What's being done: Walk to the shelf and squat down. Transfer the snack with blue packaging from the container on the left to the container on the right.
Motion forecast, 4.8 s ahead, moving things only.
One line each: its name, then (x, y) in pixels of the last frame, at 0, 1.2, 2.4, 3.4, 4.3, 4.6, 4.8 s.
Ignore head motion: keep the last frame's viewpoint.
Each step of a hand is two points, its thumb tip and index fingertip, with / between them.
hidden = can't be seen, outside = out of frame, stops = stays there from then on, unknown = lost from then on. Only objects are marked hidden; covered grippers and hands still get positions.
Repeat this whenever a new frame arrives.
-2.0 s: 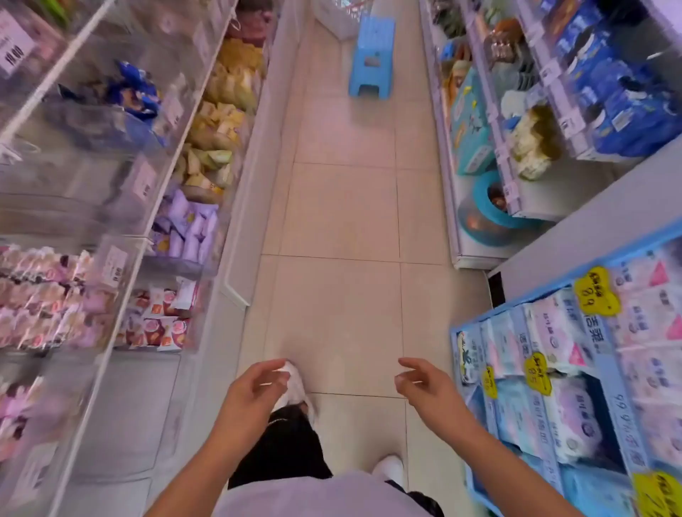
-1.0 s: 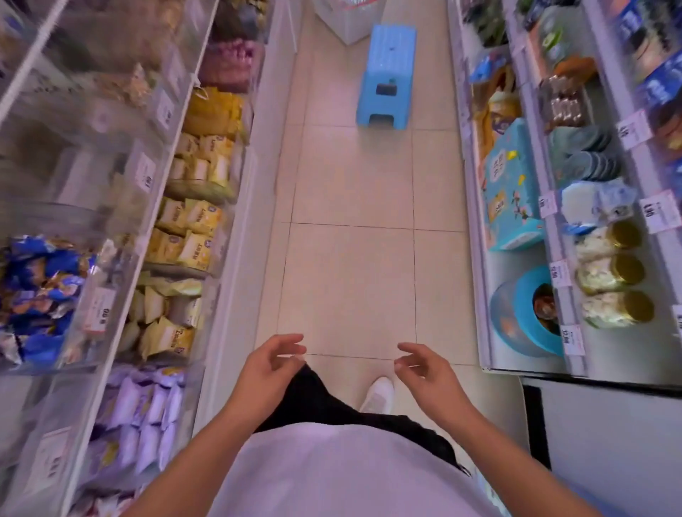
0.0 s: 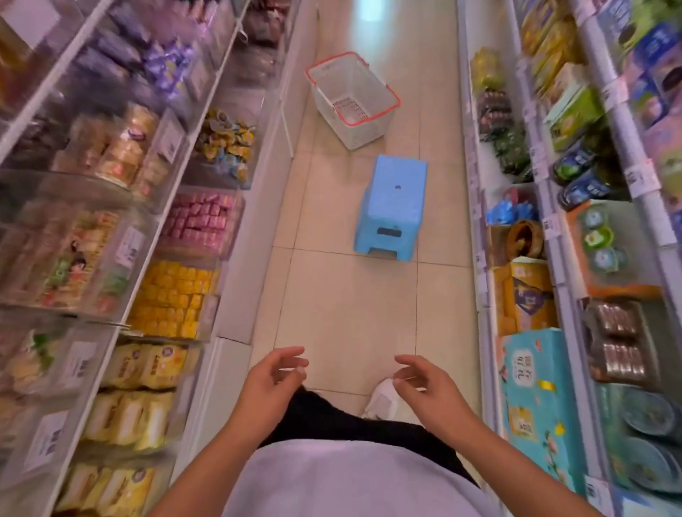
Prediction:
handful of blue snack cups: hidden hidden hidden (219, 126) (237, 96) (244, 88) (244, 96)
left hand: (302, 370)/(306, 349) (281, 123)/(278, 113) (247, 102)/(236, 105) (225, 131)/(220, 134) (229, 89)/(230, 92) (253, 84)/(228, 80) (228, 106)/(221, 100)
right hand: (396, 382)/(392, 360) (351, 118)/(343, 113) (257, 74)/(245, 82) (233, 129)/(211, 121) (229, 91)/(227, 103) (238, 89)/(235, 96) (232, 92)/(233, 95)

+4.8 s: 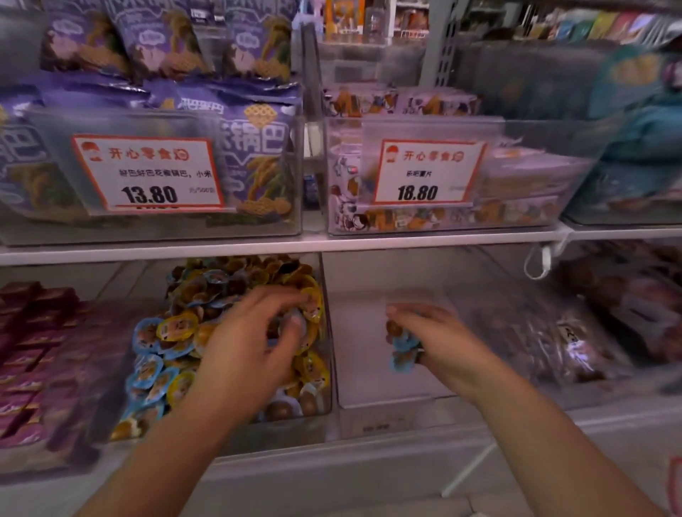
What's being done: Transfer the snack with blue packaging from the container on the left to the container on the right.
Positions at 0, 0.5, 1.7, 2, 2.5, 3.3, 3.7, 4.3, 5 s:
handful of blue snack cups: hidden hidden hidden (340, 301) (333, 311) (351, 308) (357, 308) (369, 339) hidden
left hand: (302, 316)/(310, 294) (254, 373)/(252, 351) (244, 311)/(255, 292) (276, 331)/(282, 302) (303, 365)/(306, 327) (293, 325)/(287, 315) (372, 305)/(373, 283) (331, 302)/(335, 286) (195, 332)/(204, 309)
right hand: (387, 311)/(386, 315) (285, 332)/(276, 301) (295, 306)/(279, 297) (335, 286)/(319, 276) (332, 302)/(312, 292) (350, 298)/(330, 289) (379, 275)/(345, 279) (414, 300)/(404, 299) (253, 339)/(242, 297)

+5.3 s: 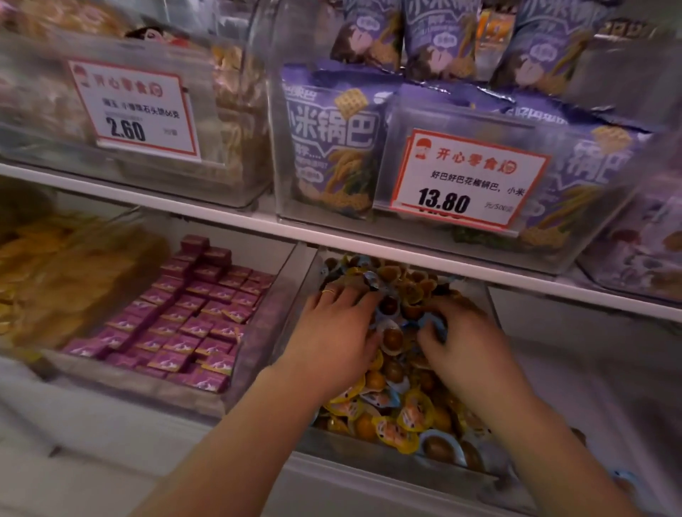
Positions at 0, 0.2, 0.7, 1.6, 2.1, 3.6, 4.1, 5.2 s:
handful of blue snack cups: hidden hidden (384, 314) (592, 386) (582, 421) hidden hidden hidden
handful of blue snack cups: hidden hidden hidden hidden hidden hidden (334, 334) (361, 345)
left hand: (380, 328)/(383, 286) (375, 327)/(370, 310) (372, 324)/(366, 305) (526, 370)/(524, 336) (441, 346)/(454, 332) (331, 383)/(353, 337) (351, 332)/(353, 303) (366, 348)/(374, 341)
right hand: (421, 326)/(420, 314) (415, 315)/(404, 282) (375, 316)/(378, 296) (549, 370)/(547, 353) (598, 368)/(588, 356) (370, 356)/(364, 330) (369, 393)/(366, 339) (387, 367)/(388, 359)

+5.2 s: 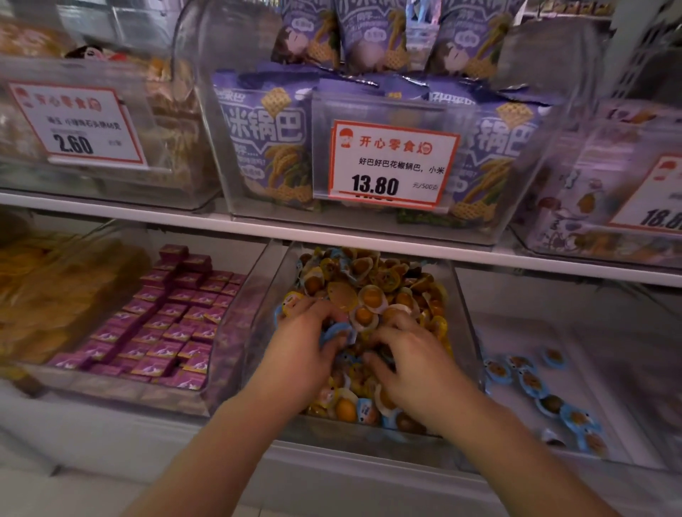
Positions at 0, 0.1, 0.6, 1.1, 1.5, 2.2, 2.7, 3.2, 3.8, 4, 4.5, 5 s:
handful of blue snack cups: (337, 334) (332, 323) (381, 322) (467, 301) (490, 360) hidden hidden hidden hidden hidden hidden hidden
handful of blue snack cups: hidden hidden hidden hidden hidden hidden hidden hidden (336, 321) (360, 313) (367, 324) (378, 322)
left hand: (340, 336)/(346, 328) (337, 319)/(338, 313) (390, 322)/(388, 284) (412, 341)/(404, 291) (364, 331)/(379, 315) (257, 339)/(273, 315) (260, 335)/(278, 315) (260, 332)/(281, 317) (272, 343)/(290, 320) (323, 360)/(327, 314) (333, 353)/(332, 327) (323, 333)/(329, 329)
right hand: (360, 352)/(362, 345) (373, 327)/(368, 334) (387, 299)/(353, 308) (455, 284)/(444, 296) (509, 310)/(503, 306) (283, 351)/(279, 305) (351, 314)/(354, 320) (272, 351)/(278, 297) (311, 319)/(305, 316) (345, 292)/(332, 298) (354, 361)/(352, 327) (366, 316)/(363, 309)

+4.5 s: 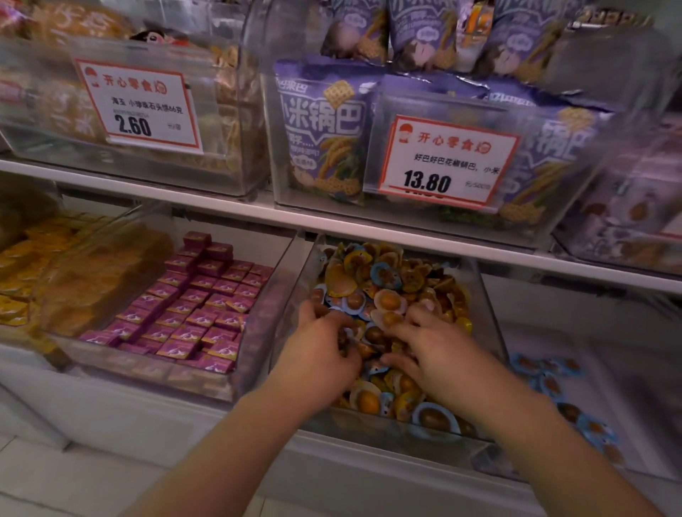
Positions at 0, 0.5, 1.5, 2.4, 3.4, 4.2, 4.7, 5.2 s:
handful of blue snack cups: (390, 321) (404, 319) (457, 381) (516, 397) hidden hidden hidden hidden
handful of blue snack cups: hidden hidden hidden hidden hidden (422, 317) (445, 318) (408, 283)
left hand: (356, 347)/(355, 321) (347, 327)/(353, 323) (424, 279)/(455, 286) (383, 332)/(386, 308) (367, 328)/(364, 289) (349, 309)/(363, 289) (371, 311)/(371, 300) (356, 297)/(369, 289)
right hand: (378, 356)/(375, 322) (393, 311)/(389, 305) (435, 332)/(419, 350) (512, 300)/(511, 282) (383, 353)/(368, 293) (419, 313)/(415, 300) (449, 323)/(438, 304) (409, 289)/(397, 267)

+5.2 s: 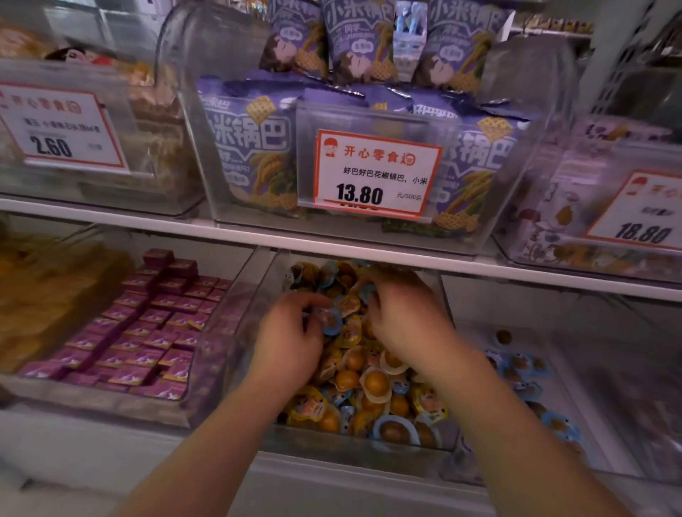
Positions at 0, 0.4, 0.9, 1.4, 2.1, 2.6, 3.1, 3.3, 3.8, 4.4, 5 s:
handful of blue snack cups: (369, 293) (377, 298) (389, 303) (420, 354) (476, 362) hidden hidden hidden hidden hidden hidden
blue snack cup: (327, 320) (309, 329) (307, 310) (405, 337) hidden hidden hidden hidden hidden hidden hidden
handful of blue snack cups: hidden hidden hidden hidden hidden hidden (383, 312) (391, 321) (382, 361) (386, 324) (394, 353)
blue snack cup: hidden hidden hidden hidden hidden hidden hidden hidden (340, 374) (317, 323) (378, 329)
left hand: (316, 310)/(329, 301) (293, 313)/(309, 306) (295, 300)/(301, 285) (417, 332)/(431, 301) (398, 377)/(393, 349) (318, 359)/(318, 340) (342, 372)/(335, 345) (343, 367)/(336, 353) (351, 374)/(340, 374) (331, 324)/(331, 324) (380, 346)/(401, 307)
right hand: (368, 299)/(357, 277) (319, 320)/(332, 306) (379, 275)/(372, 285) (402, 305)/(372, 311) (481, 296)/(479, 283) (361, 340)/(347, 301) (370, 308)/(375, 308) (379, 313)/(382, 310) (369, 369)/(377, 357) (387, 312)/(375, 305) (375, 313)/(363, 312)

